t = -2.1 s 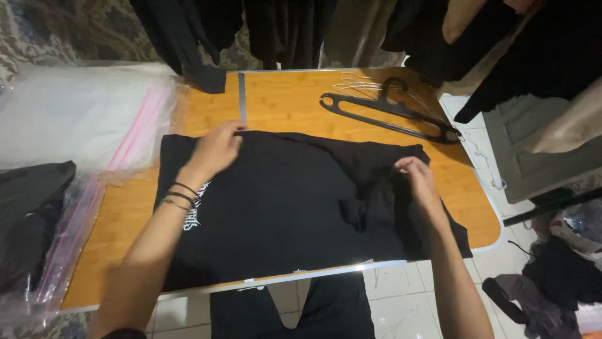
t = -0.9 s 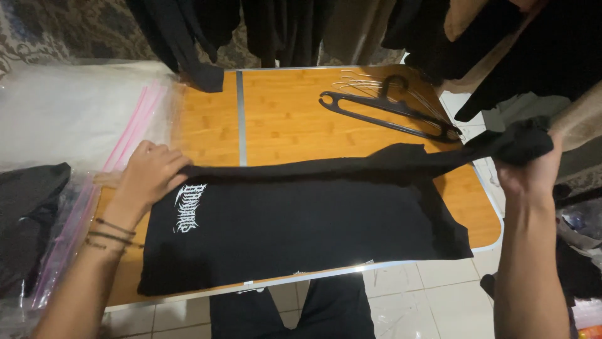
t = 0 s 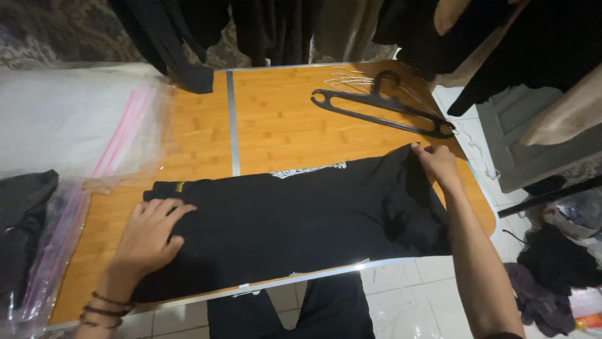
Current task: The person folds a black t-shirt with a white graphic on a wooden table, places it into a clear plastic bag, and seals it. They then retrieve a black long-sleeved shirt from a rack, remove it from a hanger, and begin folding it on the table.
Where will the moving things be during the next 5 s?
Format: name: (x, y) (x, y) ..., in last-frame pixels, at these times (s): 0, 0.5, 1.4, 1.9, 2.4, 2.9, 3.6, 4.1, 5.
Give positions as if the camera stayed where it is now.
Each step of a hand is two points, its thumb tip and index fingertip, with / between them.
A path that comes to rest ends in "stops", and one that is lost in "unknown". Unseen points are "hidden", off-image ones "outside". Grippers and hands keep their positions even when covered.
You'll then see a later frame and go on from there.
black t-shirt with white graphic: (296, 224) (294, 222) (294, 216) (291, 212) (291, 219) (296, 220) (305, 221) (306, 215) (301, 216)
left hand: (180, 237)/(191, 207) (203, 204)/(195, 177) (197, 189)/(184, 177) (364, 226)/(363, 203) (405, 228)/(400, 211) (405, 283)/(403, 265) (332, 283)/(337, 254) (284, 257)/(286, 243) (231, 251)/(228, 233)
right hand: (414, 144)/(424, 152) (418, 134)/(421, 154) (423, 137)/(426, 141) (421, 185)/(434, 190) (413, 218)/(427, 211) (428, 258)/(424, 230) (402, 215)/(401, 200) (418, 197)/(419, 191) (383, 225)/(383, 219)

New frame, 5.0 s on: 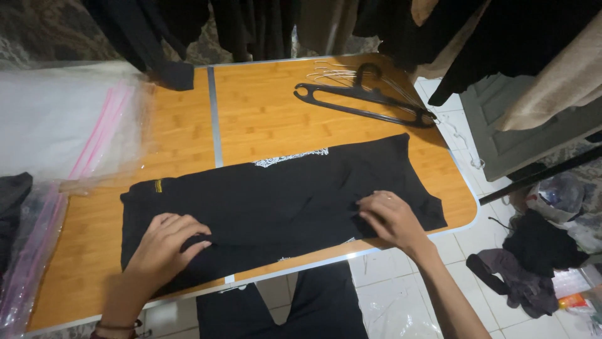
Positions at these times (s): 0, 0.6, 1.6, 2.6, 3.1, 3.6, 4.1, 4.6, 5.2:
left hand: (210, 247)/(207, 230) (248, 295)/(255, 262) (211, 245)/(214, 227) (188, 213)/(188, 212) (172, 209)/(171, 220) (164, 210)/(164, 207) (157, 190)/(149, 195) (229, 207)/(218, 180) (192, 207)/(168, 182)
right hand: (363, 217)/(363, 212) (385, 213)/(387, 210) (377, 214)/(379, 209) (336, 174)/(347, 175) (343, 166)/(346, 167) (337, 167)/(343, 169) (342, 163)/(357, 162) (316, 194)/(327, 169) (335, 185)/(352, 165)

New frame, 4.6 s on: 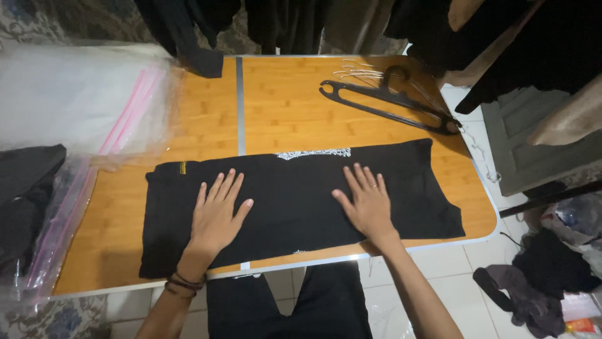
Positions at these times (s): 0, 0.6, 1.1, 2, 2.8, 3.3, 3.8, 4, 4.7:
black t-shirt with white graphic: (299, 203) (299, 203) (299, 203) (293, 202) (301, 205) (309, 205) (316, 204) stops
left hand: (250, 200)/(239, 173) (213, 198)/(191, 172) (188, 176)/(186, 153) (170, 205)/(133, 207) (173, 203)/(144, 191) (212, 205)/(207, 176) (203, 241)/(223, 217) (158, 201)/(172, 172) (231, 163)/(235, 156)
right hand: (335, 193)/(348, 168) (355, 184)/(373, 166) (186, 237)/(189, 201) (186, 183)/(199, 167) (185, 182)/(194, 168) (220, 170)/(203, 173) (210, 190)/(213, 176) (205, 194)/(215, 172) (223, 204)/(248, 170)

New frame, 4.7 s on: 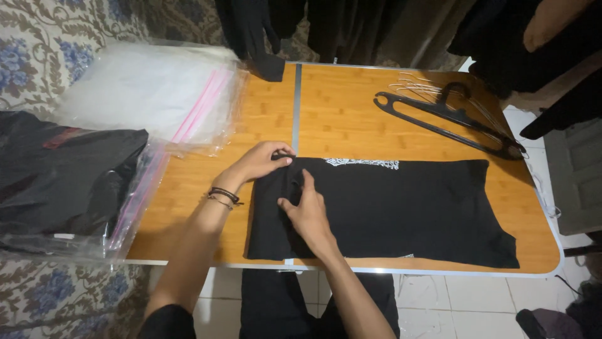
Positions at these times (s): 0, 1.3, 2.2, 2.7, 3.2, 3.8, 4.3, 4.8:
black t-shirt with white graphic: (374, 209) (371, 209) (349, 208) (351, 205) (393, 203) (403, 197) (404, 198) (411, 200)
left hand: (290, 162)/(293, 156) (271, 173)/(277, 163) (225, 180)/(235, 175) (231, 160)/(228, 150) (388, 135)/(379, 130) (453, 154)/(446, 145) (459, 155)/(449, 144) (402, 160)/(399, 143)
right hand: (282, 201)/(306, 170) (239, 251)/(249, 213) (223, 249)/(214, 236) (263, 235)/(251, 229) (405, 211)/(405, 213) (456, 220)/(458, 219) (454, 224)/(463, 221) (429, 157)/(429, 138)

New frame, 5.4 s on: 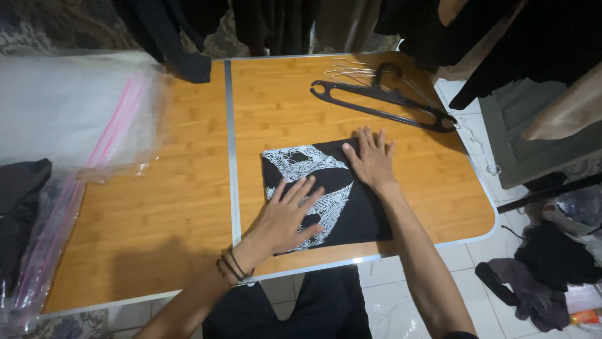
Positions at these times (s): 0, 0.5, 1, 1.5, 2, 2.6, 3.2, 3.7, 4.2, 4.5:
black t-shirt with white graphic: (325, 194) (325, 194) (325, 194) (325, 195) (327, 195) (327, 197) (327, 203) (318, 203) (308, 199) (306, 202)
left hand: (325, 228)/(321, 188) (319, 242)/(325, 198) (303, 178)/(280, 149) (321, 168)/(316, 140) (370, 138)/(368, 139) (371, 142)/(364, 141) (353, 142)/(365, 138) (291, 237)/(312, 231) (315, 273)/(336, 245) (319, 273)/(337, 259)
right hand: (345, 148)/(362, 131) (347, 156)/(353, 138) (338, 164)/(355, 138) (372, 164)/(383, 160) (369, 181)/(384, 193) (374, 204)/(388, 218) (382, 219)/(398, 238) (368, 250)/(366, 232) (397, 197)/(373, 174) (377, 209)/(367, 189)

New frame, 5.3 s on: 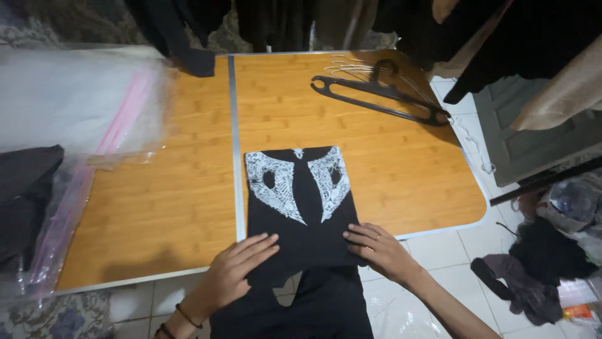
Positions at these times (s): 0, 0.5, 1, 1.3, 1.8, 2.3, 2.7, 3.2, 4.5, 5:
black t-shirt with white graphic: (301, 209) (293, 233) (289, 187) (276, 185) (270, 185) (271, 187) (273, 183) (272, 182) (269, 182) (263, 182)
left hand: (247, 275)/(278, 249) (249, 278)/(257, 260) (219, 117)/(229, 117) (227, 129)/(227, 131) (220, 125)/(215, 119) (217, 132)/(208, 125) (209, 130)/(205, 121) (213, 128)/(209, 122) (249, 144)/(236, 124) (238, 141)/(236, 139)
right hand: (363, 257)/(351, 247) (349, 259)/(342, 249) (343, 117)/(346, 115) (302, 131)/(303, 132) (289, 128)/(311, 141) (303, 129)/(303, 120) (300, 133)/(304, 133) (292, 127)/(307, 120) (279, 127)/(295, 107) (262, 140)/(264, 137)

